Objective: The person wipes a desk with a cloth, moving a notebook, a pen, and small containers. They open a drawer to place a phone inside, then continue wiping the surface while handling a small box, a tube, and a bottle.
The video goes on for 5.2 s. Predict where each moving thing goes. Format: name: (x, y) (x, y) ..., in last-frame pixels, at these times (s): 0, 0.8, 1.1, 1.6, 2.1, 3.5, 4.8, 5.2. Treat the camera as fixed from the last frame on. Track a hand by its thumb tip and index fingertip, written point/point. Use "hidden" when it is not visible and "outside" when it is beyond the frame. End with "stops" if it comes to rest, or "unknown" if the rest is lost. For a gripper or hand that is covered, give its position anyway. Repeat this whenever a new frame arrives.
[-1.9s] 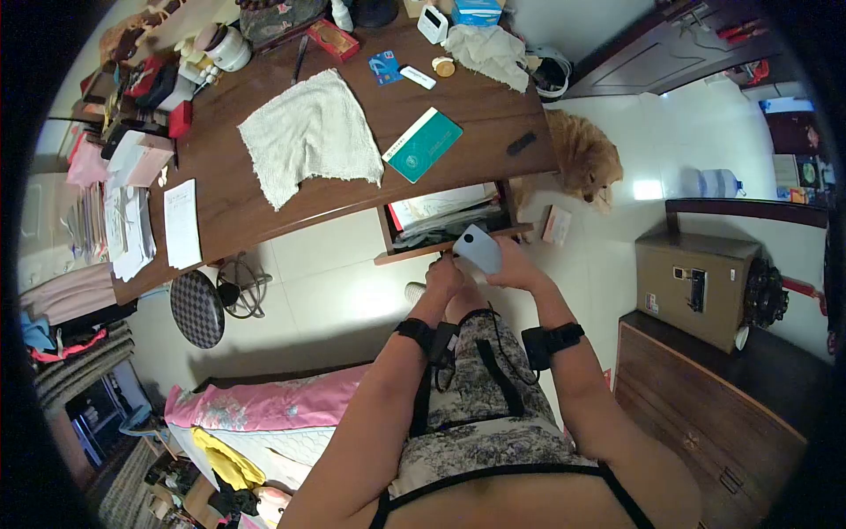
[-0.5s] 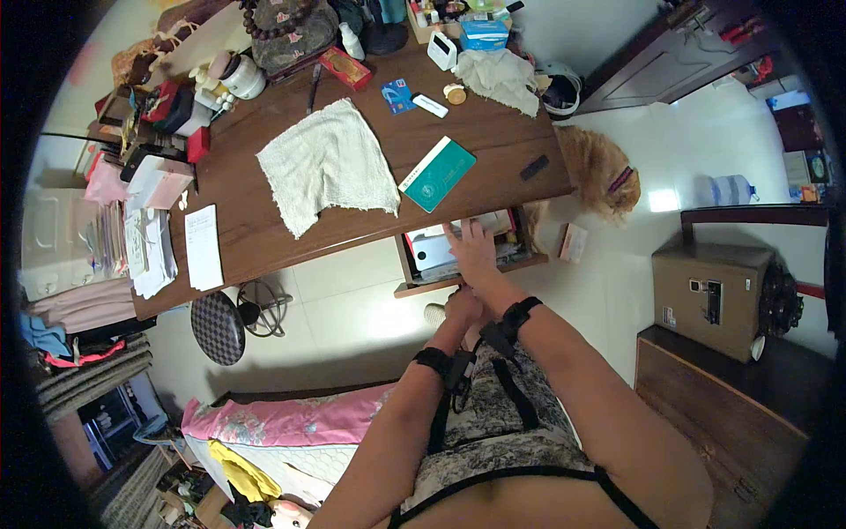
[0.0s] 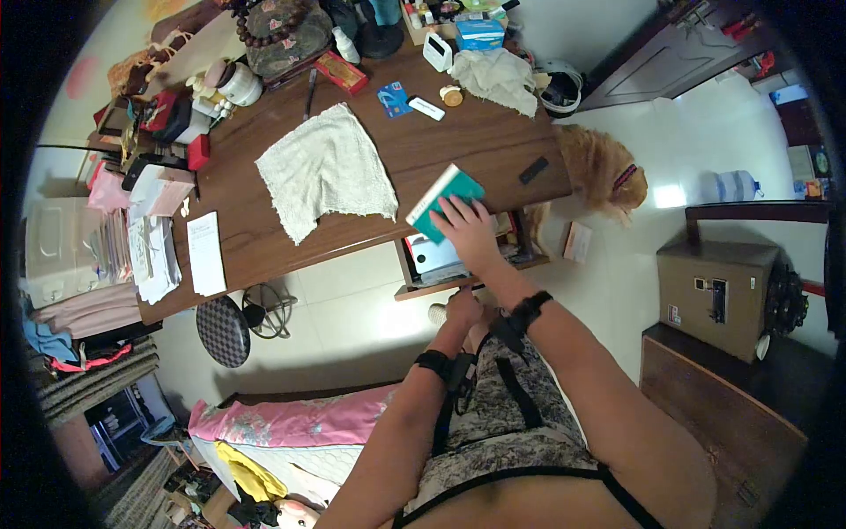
green notebook: (444, 202) (469, 226) (468, 232) (468, 235) (460, 236) hidden hidden hidden
blue card: (394, 99) (394, 99) (394, 99) (394, 99) (394, 99) (454, 229) hidden hidden
wooden desk drawer: (469, 263) (469, 261) (470, 260) (469, 256) (463, 254) (463, 254) (462, 245) (454, 239)
left hand: (475, 301)/(468, 283) (477, 298)/(471, 279) (474, 296)/(470, 280) (475, 289)/(467, 279) (478, 271)/(469, 271) (473, 273)/(466, 264) (475, 265)/(466, 265) (476, 251)/(469, 243)
right hand: (446, 235)/(434, 211) (452, 241)/(460, 222) (461, 249)/(465, 224) (464, 243)/(468, 227) (432, 151)/(434, 138) (477, 249)/(464, 235) (458, 251)/(457, 233) (453, 242)/(454, 237)

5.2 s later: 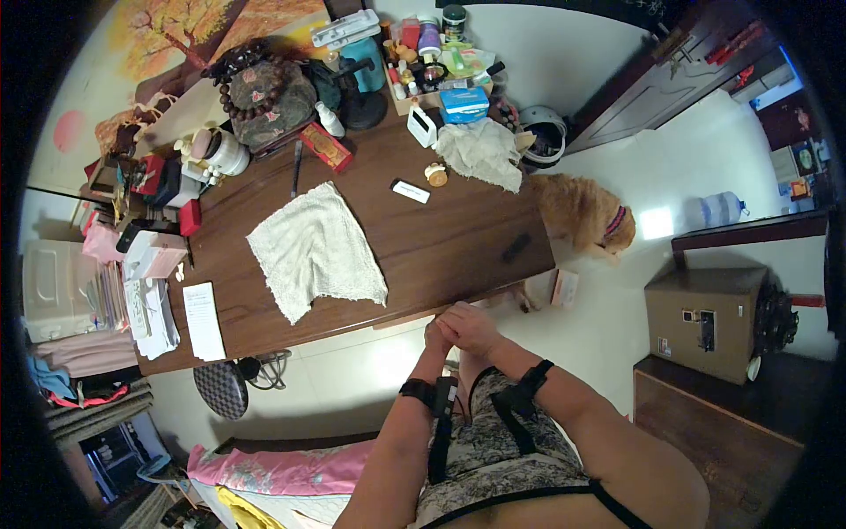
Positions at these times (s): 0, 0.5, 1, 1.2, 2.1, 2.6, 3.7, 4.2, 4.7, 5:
red and gold box: (325, 147) (325, 147) (325, 147) (325, 147) (325, 147) (324, 146) (273, 210) (253, 211) (232, 191) (232, 191)
left hand: (463, 322)/(457, 313) (458, 296)/(447, 280) (452, 321)/(452, 317) (416, 286)/(421, 289) (310, 232)/(310, 230) (346, 254)/(351, 244) (333, 267)/(338, 263) (249, 228)/(261, 227) (226, 197)/(236, 194) (273, 192)/(274, 186)
right hand: (441, 328)/(442, 321) (442, 274)/(442, 274) (418, 231)/(420, 232) (393, 226)/(391, 222) (322, 246)/(320, 220) (325, 171)/(339, 143) (272, 225)/(282, 200) (253, 211)/(238, 188) (240, 185)/(230, 166) (288, 255)/(286, 241)

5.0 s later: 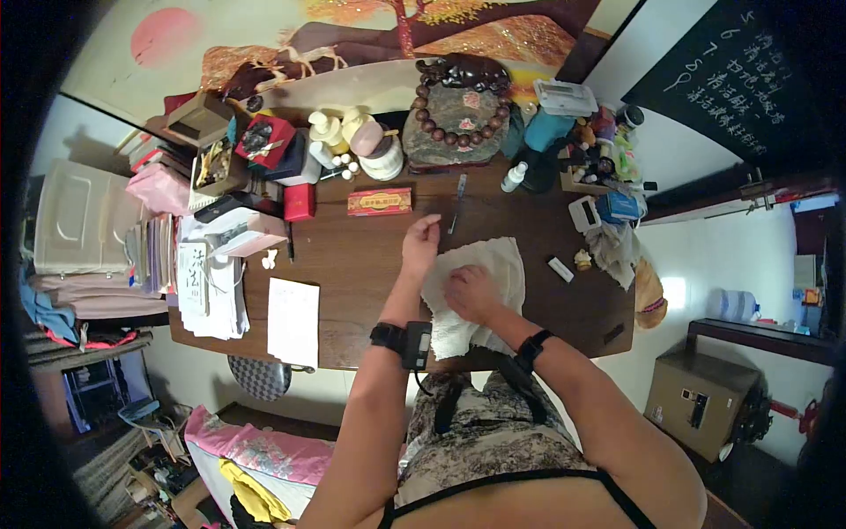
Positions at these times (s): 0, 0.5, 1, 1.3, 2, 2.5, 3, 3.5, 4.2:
white wiping cloth: (476, 292) (475, 279) (462, 213) (469, 228) (497, 242) (492, 205) (494, 244) (504, 233) (506, 227)
dark pen: (457, 202) (465, 201) (380, 238) stops
small white bottle: (514, 177) (514, 177) (514, 177) (514, 177) (514, 174) (441, 185) stops
left hand: (439, 226)/(437, 218) (449, 228)/(444, 220) (380, 267)/(375, 262) (395, 258)/(381, 247) (523, 178)/(516, 165) (451, 185)/(440, 177) (442, 185)/(431, 178) (443, 184)/(434, 175) (554, 175)/(538, 152)
right hand: (448, 299)/(447, 284) (456, 291)/(448, 266) (450, 198)/(458, 176) (453, 228)/(467, 200) (490, 234)/(499, 213) (485, 184)/(498, 166) (488, 243)/(505, 220) (496, 229)/(515, 205) (500, 230)/(509, 204)

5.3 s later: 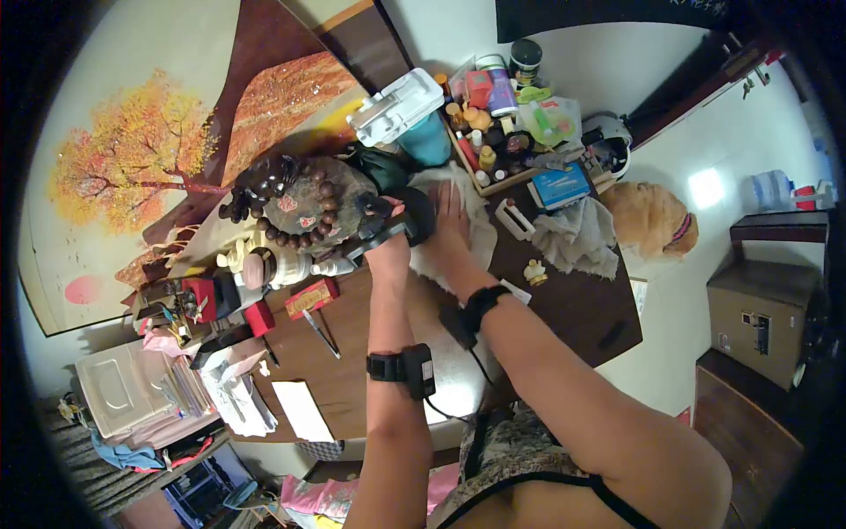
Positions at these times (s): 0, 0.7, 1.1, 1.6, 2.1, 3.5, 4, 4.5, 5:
white wiping cloth: (449, 222) (449, 278) (432, 294) (450, 354) (510, 364) (480, 327) (470, 280) (498, 298) (516, 292)
black phone stand with round base: (400, 218) (420, 198) stops
flat white rectangular stick: (516, 291) (516, 291) (516, 291) (524, 304) (445, 345) (415, 357) stops
small yellow jar-like ornament: (535, 272) (535, 272) (535, 272) (535, 272) (535, 272) (511, 273) (394, 296) (387, 298) (387, 298)
left hand: (399, 210)/(396, 206) (418, 192)/(415, 188) (484, 265)/(474, 250) (516, 318)/(514, 303) (450, 360)/(435, 353) (518, 281)/(510, 268) (403, 297)/(386, 290) (434, 282)/(402, 268) (529, 229)/(484, 201)
right hand: (421, 222)/(436, 187) (424, 309)/(420, 274) (410, 313)/(403, 287) (441, 393)/(430, 367) (496, 376)/(490, 355) (467, 347)/(456, 321) (445, 288)/(439, 255) (479, 320)/(472, 287) (495, 299)/(496, 266)

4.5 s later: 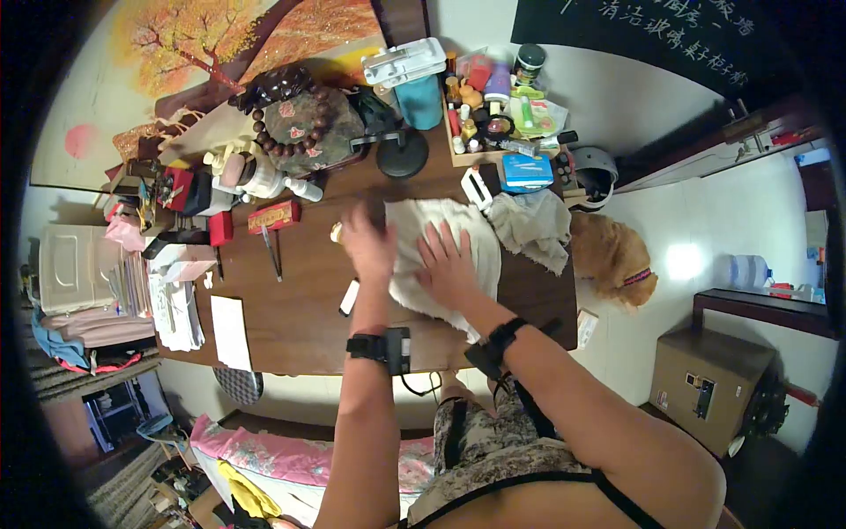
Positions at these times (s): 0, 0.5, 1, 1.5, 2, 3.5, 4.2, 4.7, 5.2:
white wiping cloth: (443, 257) (462, 258) (457, 207) (455, 276) (451, 276) (519, 322) (551, 309) (544, 300) (542, 277)
white digital clock: (476, 189) (468, 184) (404, 213) (378, 205) stops
flat black rectangular stick: (550, 327) (550, 327) (550, 327) (550, 327) (550, 327) (423, 289) (423, 297) stops
crumpled off-white rag: (531, 226) (531, 226) (531, 226) (531, 226) (531, 226) (531, 226) (542, 226) (476, 256) (442, 259)
left hand: (388, 224)/(364, 201) (487, 198)/(453, 162) (430, 220)/(380, 197) (406, 210)/(363, 193) (412, 276)/(389, 254) (413, 296)/(404, 293) (536, 244)/(540, 217) (419, 276)/(399, 255) (490, 249)/(490, 238)
right hand: (420, 273)/(422, 239) (440, 259)/(450, 228) (428, 214)/(442, 176) (424, 302)/(429, 264) (428, 285)/(431, 255) (510, 346)/(499, 322) (535, 323)/(531, 297) (529, 307)/(530, 280) (528, 281)/(526, 255)

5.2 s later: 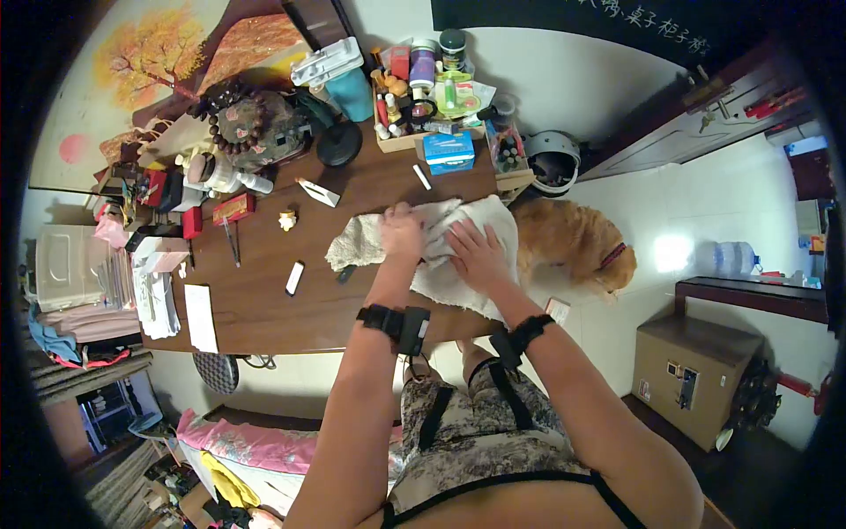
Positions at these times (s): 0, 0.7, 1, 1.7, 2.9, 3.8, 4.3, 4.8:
white wiping cloth: (469, 253) (464, 235) (441, 220) (458, 232) (473, 190) (490, 199) (484, 198) (474, 198)
crumpled off-white rag: (374, 239) (352, 235) stops
thin white tube: (422, 177) (386, 180) (379, 180) (361, 179) stops
blue box: (448, 152) (448, 152) (448, 152) (447, 151) (417, 145) (459, 60) (458, 63) (466, 67)
left hand: (417, 227)/(418, 217) (386, 193)/(374, 194) (395, 180)/(375, 164) (473, 160)/(410, 152) (441, 160)/(397, 146) (480, 73)/(426, 59) (464, 73)/(425, 53) (463, 77)/(440, 51)
right hand: (455, 257)/(451, 231) (450, 238)/(448, 211) (399, 227)/(395, 207) (446, 247)/(441, 224) (466, 195)/(476, 168) stops

